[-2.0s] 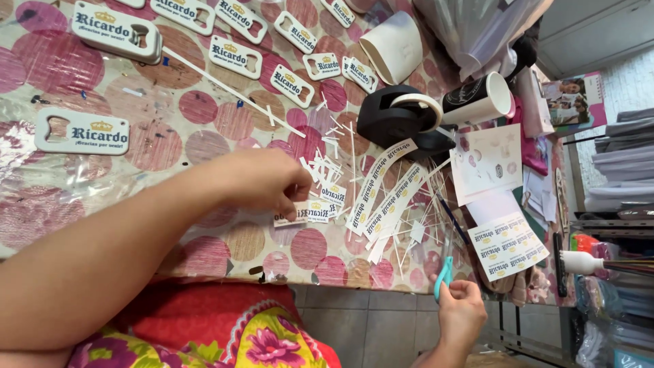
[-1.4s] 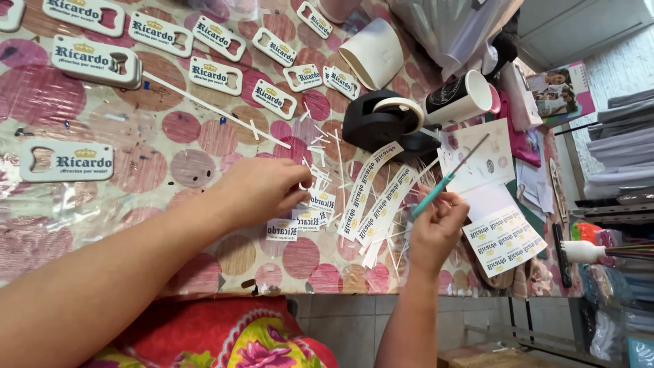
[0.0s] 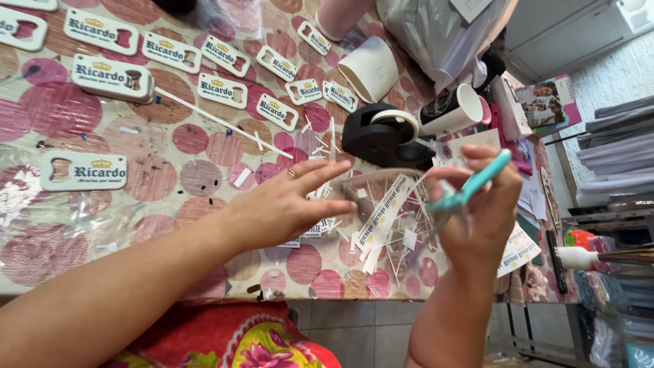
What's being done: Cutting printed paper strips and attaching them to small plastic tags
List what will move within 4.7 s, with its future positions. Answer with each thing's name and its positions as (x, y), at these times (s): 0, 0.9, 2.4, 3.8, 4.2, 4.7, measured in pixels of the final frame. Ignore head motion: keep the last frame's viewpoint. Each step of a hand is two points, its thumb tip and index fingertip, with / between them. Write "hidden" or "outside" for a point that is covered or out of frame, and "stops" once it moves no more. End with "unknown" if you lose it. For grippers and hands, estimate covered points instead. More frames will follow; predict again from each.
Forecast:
teal-handled scissors: (465, 192) (441, 190) (335, 254) (342, 255) (346, 253) (338, 248)
printed Ricardo paper strip: (380, 174) (313, 166) (332, 151) (346, 176) (350, 187) (337, 191)
left hand: (325, 210)/(352, 208) (326, 192)/(326, 171) (320, 202)/(341, 140) (328, 229)/(353, 170) (329, 237)/(359, 182) (326, 206)/(346, 158)
right hand: (429, 177)/(475, 164) (412, 223)/(400, 209) (327, 288)/(311, 293) (322, 272)/(319, 285) (323, 262)/(317, 271) (303, 282)/(308, 271)

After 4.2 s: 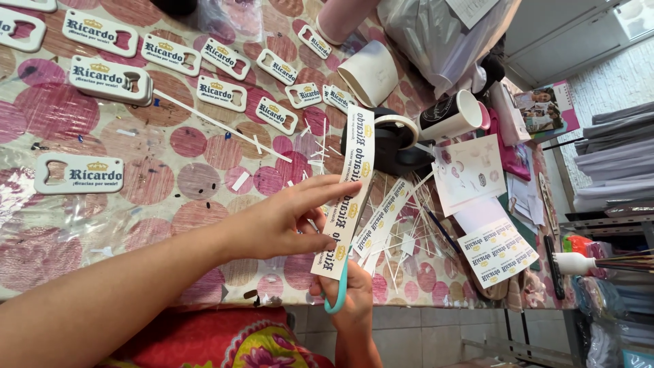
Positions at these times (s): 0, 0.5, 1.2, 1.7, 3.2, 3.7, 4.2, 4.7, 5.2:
teal-handled scissors: (345, 260) (337, 254) (349, 246) (349, 247) (410, 216) (433, 227) (413, 237) (336, 248) (339, 246)
printed Ricardo paper strip: (350, 194) (337, 198) (342, 217) (343, 218) (344, 231) (338, 241) (279, 213) (272, 184) (271, 185)
left hand: (328, 244)/(360, 189) (326, 213)/(346, 165) (333, 233)/(355, 186) (332, 232)/(355, 186) (329, 245)/(359, 211) (323, 259)/(355, 223) (339, 227)/(331, 223) (324, 198)/(328, 210) (323, 202)/(326, 190)
right hand: (321, 268)/(316, 277) (301, 289)/(307, 278) (322, 270)/(318, 271) (321, 278)/(320, 276) (380, 229)/(373, 223) (381, 211)/(412, 199) (360, 218)/(385, 207) (324, 280)/(308, 280) (324, 276)/(310, 279)

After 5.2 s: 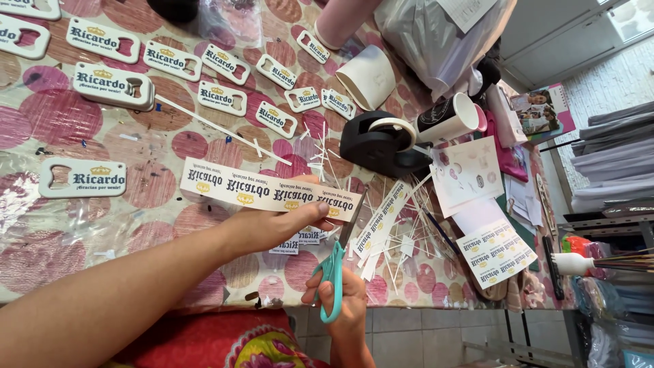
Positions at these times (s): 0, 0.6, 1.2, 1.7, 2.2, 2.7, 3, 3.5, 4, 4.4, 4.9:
teal-handled scissors: (338, 250) (337, 249) (399, 235) (328, 258) (329, 256) (329, 255) (333, 253) (339, 257) (344, 261) (335, 268) (339, 261)
printed Ricardo paper strip: (271, 191) (272, 192) (299, 194) (334, 167) (340, 167) (341, 164) (345, 171) (351, 188) (356, 189) (342, 192) (343, 202)
left hand: (323, 208)/(326, 195) (325, 209)/(332, 216) (323, 234)/(329, 225) (324, 195)/(337, 164) (325, 208)/(341, 168) (325, 208)/(339, 168) (328, 219)/(344, 180) (331, 234)/(351, 194) (336, 244)/(355, 204) (328, 212)/(341, 168) (329, 223)/(347, 180)
right hand: (324, 281)/(310, 284) (321, 279)/(310, 285) (341, 240)/(367, 218) (319, 292)/(300, 288) (318, 290)/(302, 294) (311, 286)/(303, 297) (313, 285)/(305, 292) (317, 278)/(310, 287) (320, 275)/(315, 289) (309, 286)/(306, 298) (310, 290)/(308, 295)

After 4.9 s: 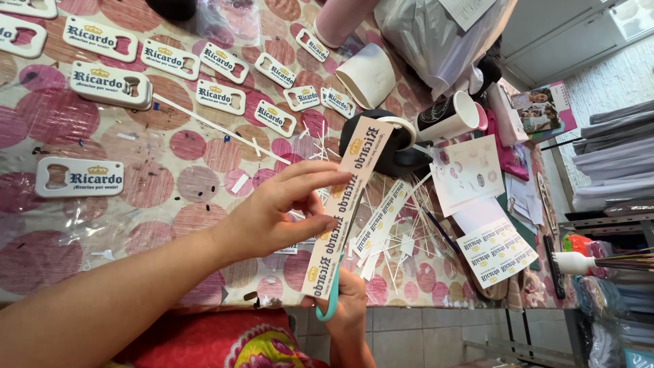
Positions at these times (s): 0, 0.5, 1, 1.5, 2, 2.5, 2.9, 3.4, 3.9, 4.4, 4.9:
teal-handled scissors: (340, 261) (350, 251) (355, 247) (362, 241) (419, 203) (425, 228) (419, 241) (419, 251) (421, 250) (358, 248) (359, 248)
printed Ricardo paper strip: (344, 202) (349, 217) (349, 228) (353, 235) (339, 232) (314, 243) (299, 237) (317, 203) (305, 213) (299, 195) (300, 199)
left hand: (330, 223)/(348, 180) (336, 232)/(354, 192) (335, 242)/(357, 202) (338, 253)/(362, 213) (332, 237)/(354, 205) (337, 247)/(345, 214) (340, 252)/(336, 221) (329, 225)/(332, 220) (332, 215)/(329, 217) (328, 193)/(324, 192) (330, 201)/(327, 200)
right hand: (311, 290)/(309, 295) (321, 274)/(321, 280) (327, 255)/(323, 264) (331, 250)/(334, 257) (390, 208)/(383, 203) (365, 211)/(399, 198) (362, 221)/(393, 215) (365, 228)/(396, 222) (363, 227)/(394, 216) (349, 276)/(330, 275) (349, 274)/(333, 278)

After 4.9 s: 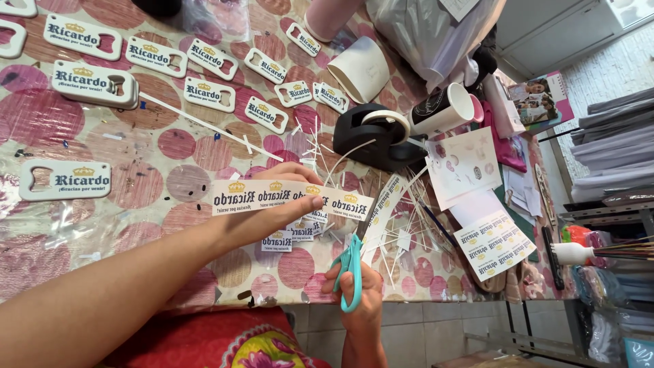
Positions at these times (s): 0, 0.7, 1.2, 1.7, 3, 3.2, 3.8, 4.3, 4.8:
teal-handled scissors: (355, 245) (356, 241) (322, 245) (328, 245) (327, 244) (385, 241) (330, 252) (326, 246) (327, 245)
printed Ricardo paper strip: (292, 197) (291, 196) (286, 196) (290, 199) (271, 201) (284, 216) (309, 191) (315, 202) (315, 202)
left hand: (322, 199)/(320, 198) (322, 197)/(321, 195) (317, 197)/(308, 180) (320, 202)/(314, 186) (324, 205)/(322, 204) (332, 229)/(332, 218) (315, 189)/(313, 196) (319, 203)/(313, 206) (319, 203)/(311, 208)
right hand: (345, 272)/(329, 276) (341, 267)/(329, 276) (310, 275)/(296, 283) (315, 273)/(303, 282) (312, 269)/(304, 281) (330, 250)/(341, 229) (318, 281)/(304, 277) (312, 275)/(300, 282) (312, 274)/(301, 282)

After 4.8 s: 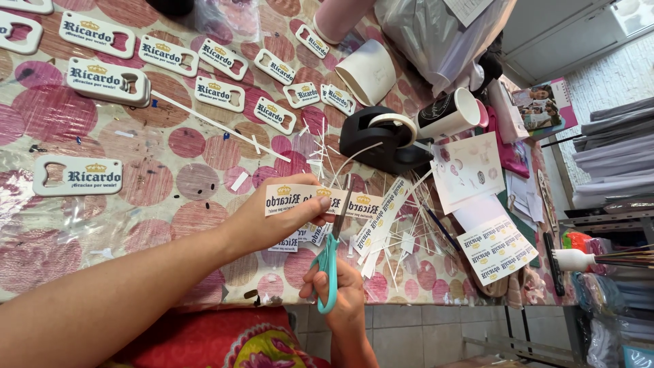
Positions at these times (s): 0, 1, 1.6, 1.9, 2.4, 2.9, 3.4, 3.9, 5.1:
teal-handled scissors: (332, 243) (331, 245) (396, 243) (410, 239) (329, 244) (330, 244) (330, 243) (330, 245) (412, 252)
printed Ricardo paper strip: (323, 200) (306, 201) (315, 221) (336, 205) (340, 203) (339, 206) (323, 203) (323, 204) hidden
left hand: (327, 201)/(319, 206) (328, 202)/(323, 198) (334, 231)/(338, 223) (319, 205)/(337, 197) (327, 204)/(327, 213) (327, 206)/(329, 214) (328, 205)/(330, 211) (328, 207)/(329, 215) (308, 213)/(310, 179)
right hand: (318, 272)/(306, 280) (318, 272)/(306, 283) (338, 249)/(350, 231) (365, 249)/(363, 238) (314, 274)/(303, 279) (315, 272)/(305, 279) (311, 269)/(306, 284) (315, 275)/(304, 283) (374, 254)/(407, 233)

